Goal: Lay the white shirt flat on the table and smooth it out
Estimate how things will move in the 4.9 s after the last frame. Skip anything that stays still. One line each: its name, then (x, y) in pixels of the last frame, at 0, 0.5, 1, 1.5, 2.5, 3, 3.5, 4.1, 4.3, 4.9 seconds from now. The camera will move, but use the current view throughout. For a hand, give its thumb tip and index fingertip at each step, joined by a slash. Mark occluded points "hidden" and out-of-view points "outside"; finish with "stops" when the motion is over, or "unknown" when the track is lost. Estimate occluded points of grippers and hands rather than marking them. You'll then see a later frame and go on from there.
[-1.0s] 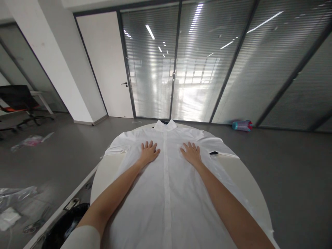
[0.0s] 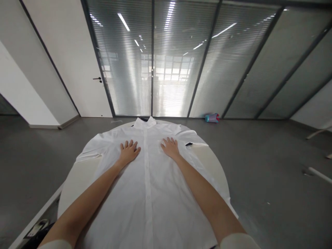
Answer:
left hand: (140, 148)/(138, 144) (140, 148)/(138, 146) (118, 136)/(134, 136) (111, 137)/(125, 135) (128, 140)/(132, 139) (118, 134)/(122, 134) (100, 136)/(104, 136) (120, 143)/(120, 141) (115, 140)/(116, 139) (146, 138)/(144, 136)
right hand: (162, 144)/(163, 140) (163, 143)/(167, 139) (172, 133)/(160, 136) (181, 133)/(171, 132) (169, 137)/(167, 136) (185, 131)/(181, 130) (187, 129)/(186, 129) (195, 140)/(195, 141) (192, 139)/(192, 138) (190, 140)/(190, 137)

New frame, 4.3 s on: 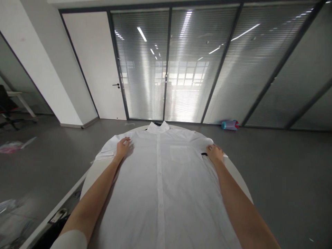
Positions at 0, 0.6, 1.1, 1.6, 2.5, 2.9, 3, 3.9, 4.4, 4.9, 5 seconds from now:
left hand: (130, 142)/(130, 141) (158, 143)/(157, 140) (135, 136)/(132, 137) (163, 146)/(164, 141) (153, 147)/(154, 142) (143, 155)/(143, 148) (145, 163)/(145, 154) (143, 161)/(144, 153) unknown
right hand: (208, 147)/(207, 146) (205, 148)/(206, 146) (205, 148)/(206, 146) (206, 148)/(206, 145) (206, 148)/(206, 146) (206, 148)/(206, 145) (206, 147)/(207, 144) (186, 154)/(188, 148) (187, 155)/(188, 149) (193, 154)/(195, 149) (197, 154)/(198, 149)

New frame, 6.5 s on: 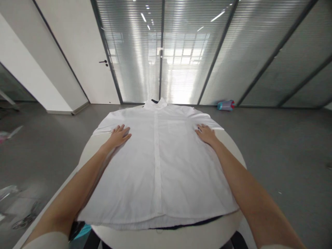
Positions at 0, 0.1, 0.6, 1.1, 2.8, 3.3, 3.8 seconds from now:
left hand: (130, 135)/(129, 128) (130, 135)/(129, 128) (130, 134)/(129, 128) (139, 159)/(138, 144) (137, 157)/(139, 144) (138, 156)/(138, 144) (137, 153)/(138, 145)
right hand: (196, 129)/(196, 125) (196, 130)/(196, 125) (195, 129)/(196, 125) (186, 151)/(185, 142) (219, 131)/(219, 136) (229, 122)/(224, 124) (219, 98)/(216, 96)

